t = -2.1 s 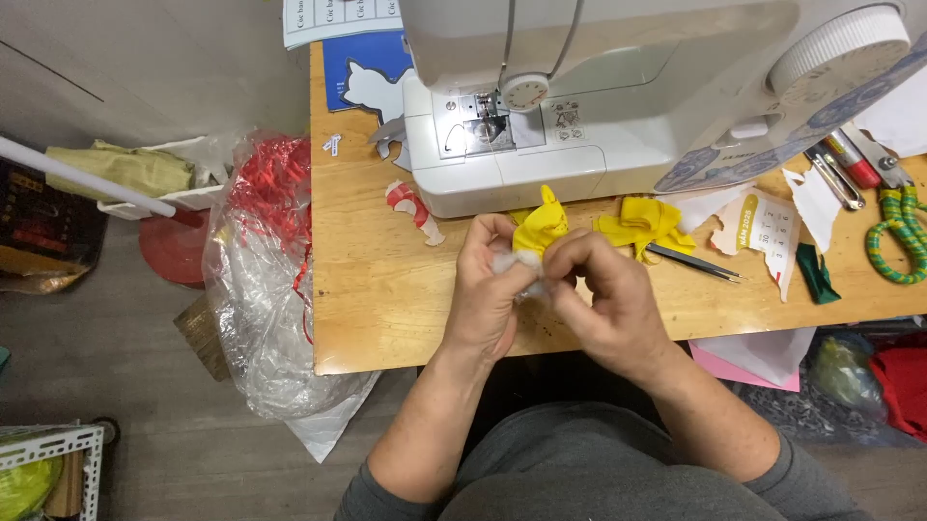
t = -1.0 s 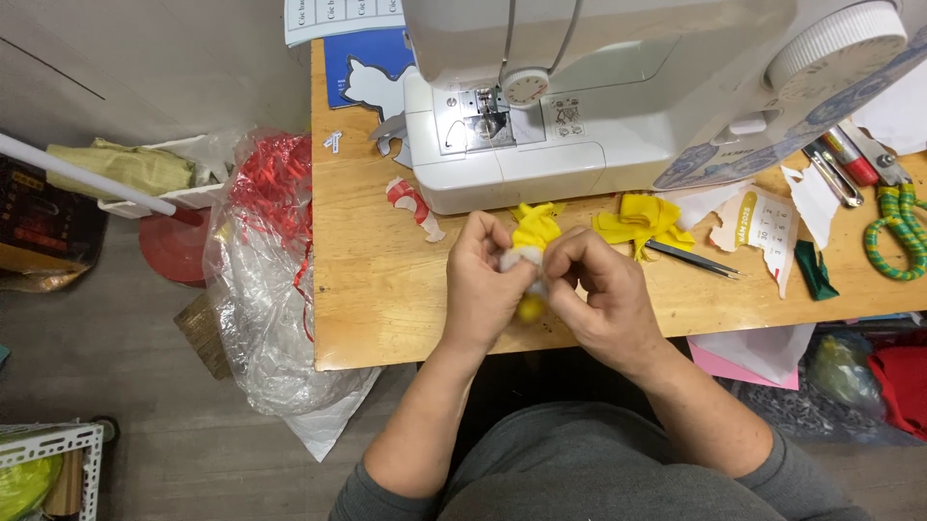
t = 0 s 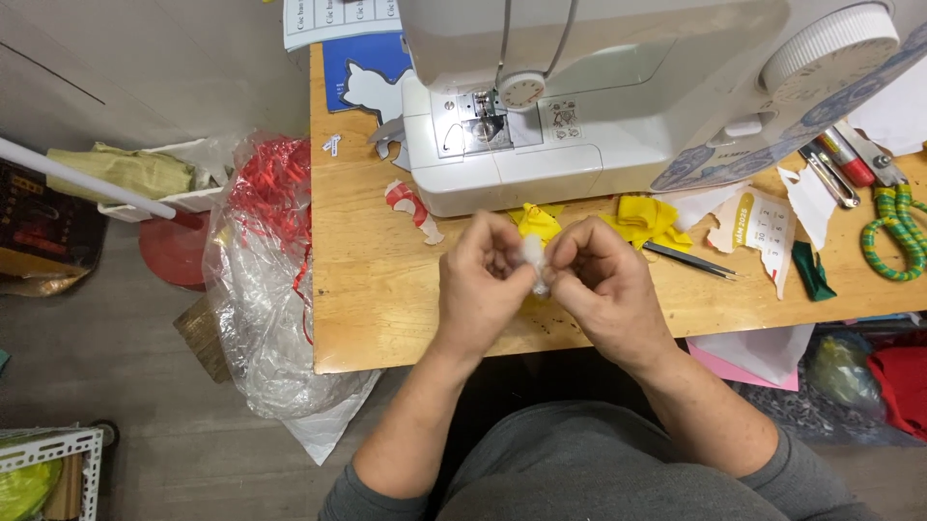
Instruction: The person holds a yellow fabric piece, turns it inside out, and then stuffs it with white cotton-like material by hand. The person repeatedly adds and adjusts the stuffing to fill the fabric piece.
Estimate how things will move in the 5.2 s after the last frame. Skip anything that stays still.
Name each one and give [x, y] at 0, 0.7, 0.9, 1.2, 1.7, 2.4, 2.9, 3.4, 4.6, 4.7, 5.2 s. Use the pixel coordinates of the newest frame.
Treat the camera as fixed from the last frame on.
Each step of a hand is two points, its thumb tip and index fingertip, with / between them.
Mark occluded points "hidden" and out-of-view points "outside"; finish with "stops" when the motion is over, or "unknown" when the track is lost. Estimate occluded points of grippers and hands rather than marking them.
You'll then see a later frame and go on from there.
yellow sewn fabric toy shell: [537, 229] [544, 230] [542, 228] [551, 224] [538, 239] [537, 239] [540, 253] [535, 241] [527, 273] [521, 269] [520, 268]
small wad of white stuffing: [532, 258] [550, 262] [538, 258] [547, 262] [527, 265] [547, 265] [558, 275] hidden [567, 267] hidden hidden
left hand: [528, 262]/[519, 246] [541, 267]/[548, 260] [535, 261]/[531, 249] [545, 283]/[551, 265] [533, 269]/[516, 250] [522, 273]/[518, 267] [547, 283]/[548, 277] [526, 272]/[528, 218] [510, 239]/[498, 206] [498, 234]/[491, 202] [509, 238]/[507, 217]
right hand: [547, 275]/[562, 264] [558, 256]/[572, 243] [547, 266]/[563, 259] [563, 260]/[581, 250] [541, 277]/[558, 269] [568, 268]/[593, 253] [562, 281]/[588, 259] [546, 288]/[554, 286] [580, 265]/[598, 248] [577, 267]/[579, 258] [555, 281]/[546, 245]

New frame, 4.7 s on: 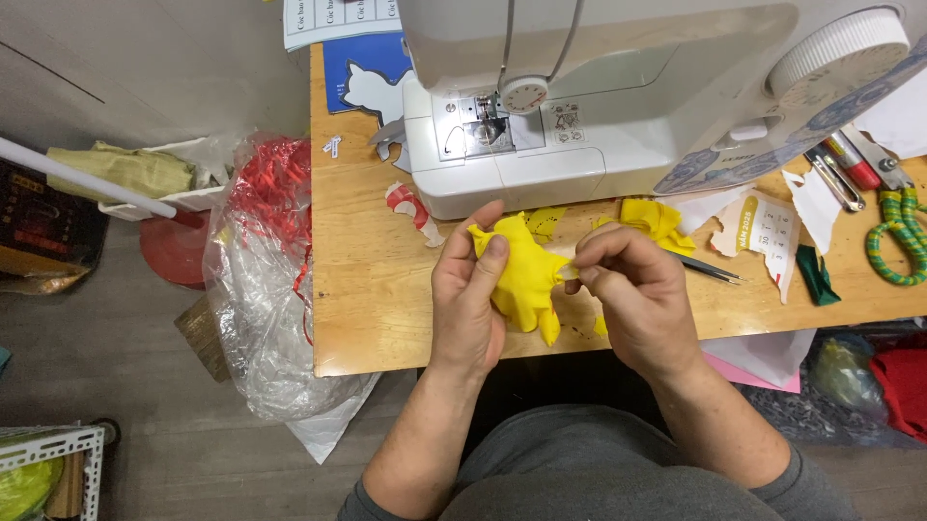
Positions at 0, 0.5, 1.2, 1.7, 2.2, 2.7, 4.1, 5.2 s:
yellow sewn fabric toy shell: [523, 275] [522, 275] [544, 268] [566, 268] [563, 263] [566, 266] [575, 263] [589, 237]
left hand: [500, 240]/[493, 207] [511, 244]/[508, 223] [556, 272]/[529, 227] [528, 249]/[541, 241] [564, 270]/[535, 232] [582, 280]/[551, 233] [573, 265]/[554, 237] [563, 250]/[540, 231]
right hand: [579, 274]/[581, 265] [557, 288]/[548, 252] [559, 291]/[549, 271] [587, 269]/[586, 260] [593, 262]/[577, 238] [581, 277]/[579, 267] [587, 274]/[570, 242] [670, 244]/[573, 273]

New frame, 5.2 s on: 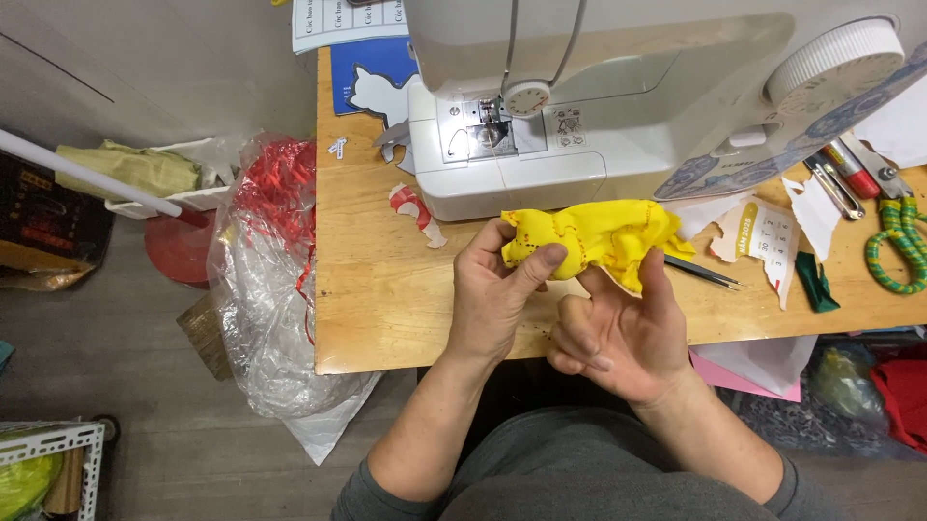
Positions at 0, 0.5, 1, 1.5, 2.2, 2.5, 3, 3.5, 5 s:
yellow sewn fabric toy shell: [588, 239] [588, 238] [595, 239] [577, 233] [549, 292] [552, 274] [546, 300] [549, 287] [548, 285]
left hand: [562, 250]/[540, 232] [579, 256]/[558, 242] [586, 284]/[572, 245] [574, 276]/[567, 239] [564, 253]/[555, 265] [557, 236]/[555, 249] [564, 257]/[555, 258] [558, 239]/[552, 236] [546, 235]/[545, 246]
right hand: [668, 246]/[572, 274] [590, 338]/[559, 254] [596, 280]/[578, 259] [586, 285]/[586, 250] [543, 343]/[531, 332] [546, 329]/[554, 299] [539, 392]/[524, 346] [546, 362]/[542, 312] [547, 324]/[538, 303]

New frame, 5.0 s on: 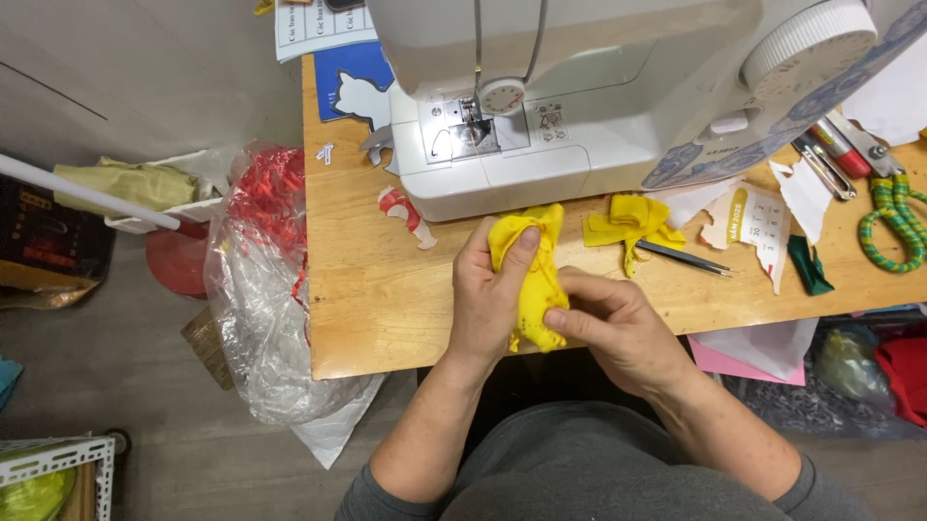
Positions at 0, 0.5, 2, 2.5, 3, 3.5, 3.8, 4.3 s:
yellow sewn fabric toy shell: [535, 281] [535, 292] [540, 298] [537, 281] [542, 295] [534, 280] [538, 292] [550, 240]
left hand: [530, 231]/[531, 242] [539, 234]/[537, 252] [555, 248]/[546, 256] [538, 229]/[534, 238] [554, 238]/[544, 249] [539, 227]/[530, 237] [547, 239]/[536, 247] [542, 267]/[524, 231]
right hand: [536, 320]/[525, 299] [534, 375]/[517, 337] [542, 371]/[525, 345] [542, 342]/[531, 302] [546, 361]/[537, 345] [544, 320]/[536, 321] [537, 348]/[532, 344] [551, 300]/[546, 260]

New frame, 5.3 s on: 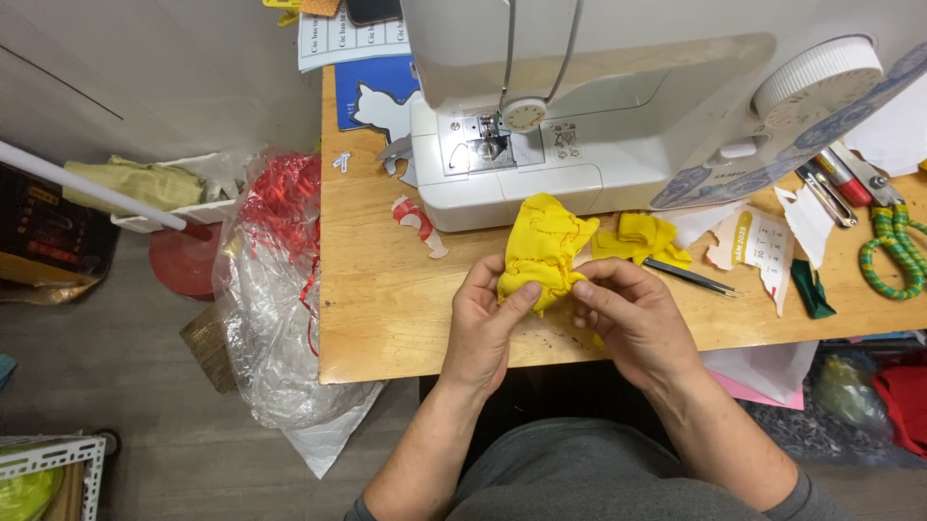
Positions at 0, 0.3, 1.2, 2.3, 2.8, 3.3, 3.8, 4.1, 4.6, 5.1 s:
yellow sewn fabric toy shell: [543, 253] [535, 255] [556, 238] [542, 227] [533, 227] [531, 229] [523, 223] [525, 225] [526, 239] [524, 244]
left hand: [540, 283]/[526, 253] [530, 283]/[497, 249] [554, 279]/[554, 278] [550, 260]/[554, 262] [546, 266]/[547, 261] [542, 261]/[547, 257] [535, 260]/[544, 261] [541, 266]/[547, 272] [368, 293]/[366, 284] [310, 327]/[314, 324]
right hand: [575, 286]/[577, 277] [580, 286]/[586, 277] [560, 280]/[567, 264] [569, 261]/[567, 255] [558, 272]/[569, 249] [563, 267]/[574, 257] [548, 268]/[552, 258] [557, 256]/[556, 255] [555, 257]/[556, 257] [555, 266]/[553, 263]

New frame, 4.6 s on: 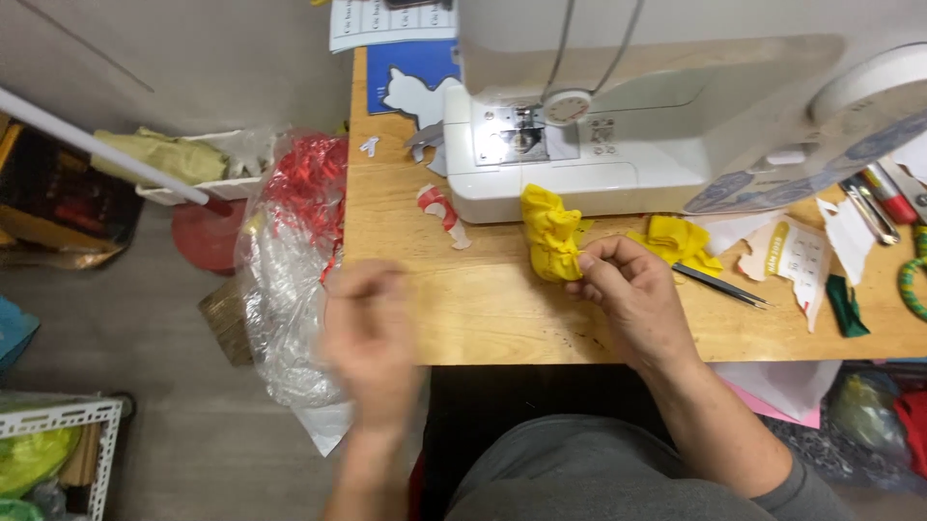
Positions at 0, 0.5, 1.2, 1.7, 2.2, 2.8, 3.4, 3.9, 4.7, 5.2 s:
yellow sewn fabric toy shell: [552, 236] [549, 241] [545, 249] [551, 251] [546, 245] [542, 245] [538, 247] [554, 242] [607, 227] [611, 228]
large fluffy clump of white stuffing: hidden hidden hidden hidden hidden hidden [323, 306] [286, 302] [501, 271] [501, 271]
left hand: [393, 281]/[391, 272] [325, 310]/[328, 307] [343, 322]/[348, 326] [360, 286]/[379, 290] [373, 300]/[385, 298] [352, 277]/[359, 277] [334, 320]/[330, 300] [290, 335]/[258, 276] [383, 253]/[348, 208] [481, 280]/[463, 231]
right hand: [581, 256]/[581, 257] [580, 266]/[578, 262] [581, 269]/[579, 265] [587, 266]/[584, 265] [584, 256]/[581, 254] [579, 256]/[578, 255] [577, 253]/[575, 250] [595, 252]/[595, 252] [643, 250]/[640, 246] [649, 251]/[645, 246]

